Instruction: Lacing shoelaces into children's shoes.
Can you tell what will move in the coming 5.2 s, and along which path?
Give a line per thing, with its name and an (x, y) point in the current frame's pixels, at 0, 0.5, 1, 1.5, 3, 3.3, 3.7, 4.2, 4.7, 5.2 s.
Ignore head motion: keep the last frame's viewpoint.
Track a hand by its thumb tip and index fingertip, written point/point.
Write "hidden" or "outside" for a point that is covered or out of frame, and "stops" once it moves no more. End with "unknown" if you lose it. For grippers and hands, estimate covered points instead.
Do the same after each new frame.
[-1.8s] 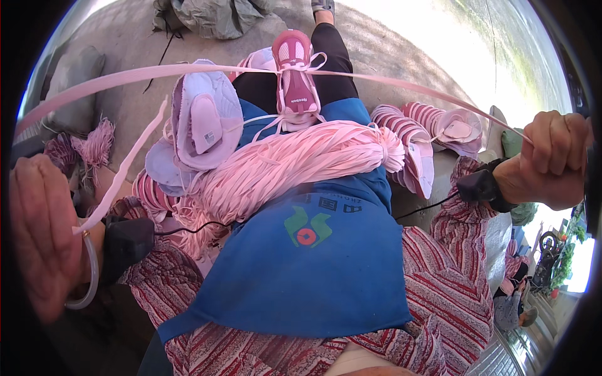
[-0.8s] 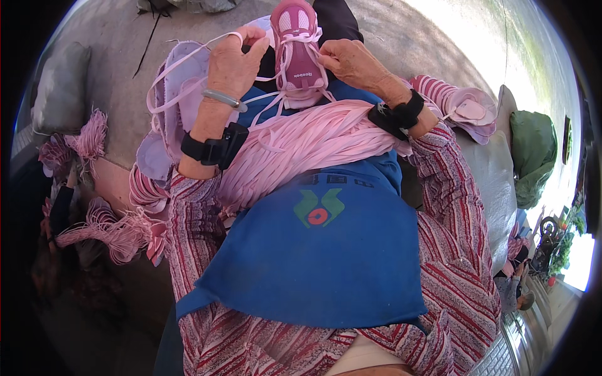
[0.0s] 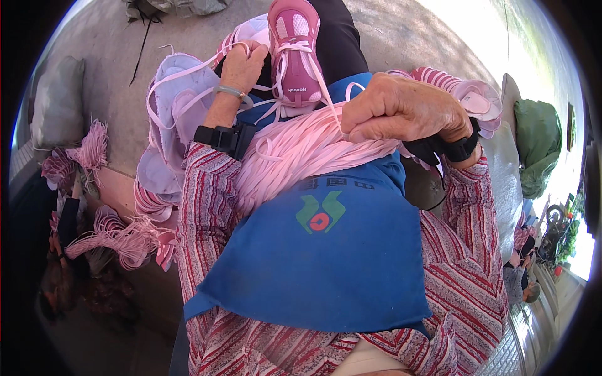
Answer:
left hand: (267, 45)/(262, 50) (282, 42)/(275, 42) (283, 42)/(271, 49) (277, 40)/(272, 49) (278, 68)/(269, 76) (281, 84)/(274, 89) (289, 91)/(283, 95) (312, 82)/(288, 88) (291, 83)/(282, 89) (288, 92)/(286, 101)
right hand: (354, 137)/(352, 130) (310, 86)/(316, 55) (321, 70)/(314, 39) (323, 59)/(317, 41) (304, 42)/(304, 36) (312, 48)/(309, 40) (310, 45)/(309, 36) (310, 42)/(311, 38) (312, 46)/(313, 42) (308, 58)/(305, 43)

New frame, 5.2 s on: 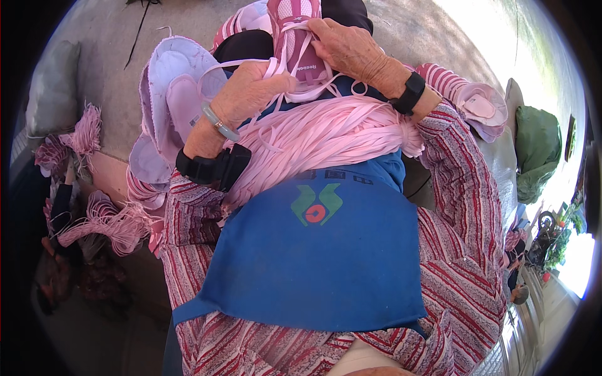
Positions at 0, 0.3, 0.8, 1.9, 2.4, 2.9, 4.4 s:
pink shoelace: (295, 26) (297, 27) (302, 30) (302, 30) (300, 38) (298, 31) (295, 30)
left hand: (294, 77)/(291, 86) (345, 94)/(334, 100) (263, 86)/(269, 77) (331, 72)/(336, 92) (226, 89)/(245, 110) (59, 242)/(59, 241) (261, 39)/(261, 40)
right hand: (315, 44)/(313, 28) (324, 33)/(324, 25) (341, 56)/(328, 75) (353, 63)/(349, 73) (339, 46)/(330, 60) (397, 29)/(395, 36) (382, 45)/(386, 44)

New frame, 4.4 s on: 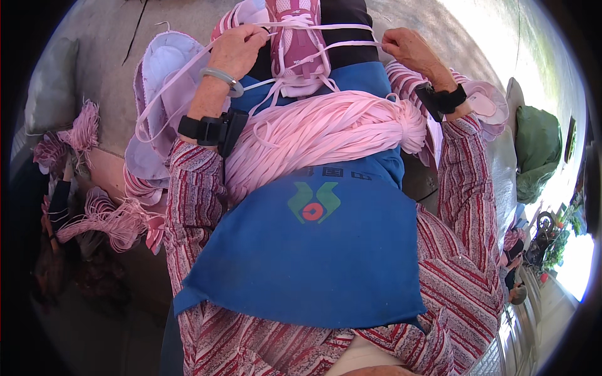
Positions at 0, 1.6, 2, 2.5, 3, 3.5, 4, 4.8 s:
pink shoelace: (296, 25) (287, 27) (287, 26) (287, 29) (287, 29) (290, 29) (296, 28) (284, 26)
left hand: (263, 33)/(262, 35) (263, 32)/(265, 36) (260, 32)/(262, 35) (258, 36)/(260, 37) (267, 37)/(266, 40) (276, 51)/(265, 38) (274, 46)/(277, 30) (268, 36)/(258, 35)
right hand: (384, 41)/(387, 41) (326, 30)/(323, 28) (323, 25)/(324, 26) (320, 30)/(327, 31) (314, 32)/(323, 32) (308, 48)/(323, 22) (322, 53)/(325, 39) (313, 43)/(312, 34)

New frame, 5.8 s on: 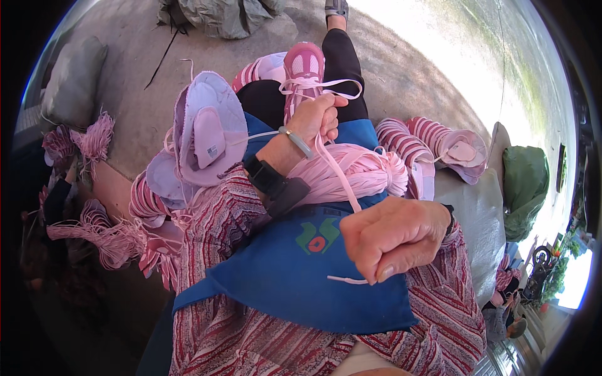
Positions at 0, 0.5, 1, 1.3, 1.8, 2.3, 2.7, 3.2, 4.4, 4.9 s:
pink shoelace: (306, 86) (309, 91) (306, 91) (306, 92) (312, 89) (309, 90) (310, 90) (306, 94) (308, 99) (285, 99)
left hand: (334, 96)/(350, 109) (372, 204)/(364, 213) (309, 109)/(319, 119) (318, 130)/(322, 144) (303, 92)/(295, 85) (296, 89)/(295, 92) (286, 85)/(287, 90) (293, 111)/(302, 130) (45, 232)/(45, 220) (271, 124)/(278, 123)
right hand: (382, 272)/(377, 267) (329, 122)/(314, 134) (311, 178)/(316, 178) (330, 112)/(331, 123) (316, 122)/(310, 129) (323, 118)/(314, 125) (314, 140)/(309, 155) (325, 130)/(321, 137) (370, 83)/(374, 81) (295, 114)/(292, 105)

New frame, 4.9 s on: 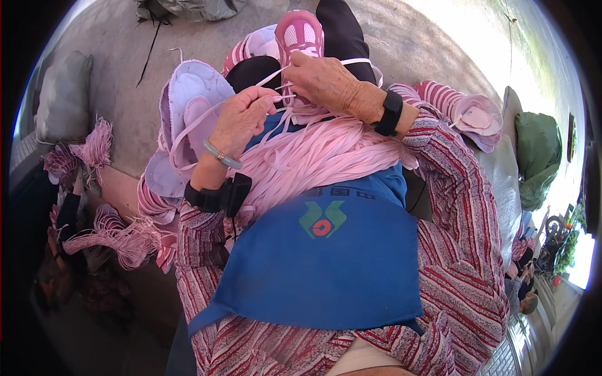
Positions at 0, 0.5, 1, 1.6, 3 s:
pink shoelace: (284, 70) (304, 65) stops
dark pink child's shoe upper: (301, 53) (303, 67) (303, 67) (303, 67) (306, 72)
left hand: (272, 98)/(280, 96) (277, 69)/(275, 72) (278, 73)/(280, 76) (279, 70)/(279, 72) (288, 85)/(280, 70)
right hand: (297, 84)/(293, 75) (339, 65)/(339, 63) (335, 65)/(337, 64) (325, 64)/(328, 63) (328, 83)/(331, 72)

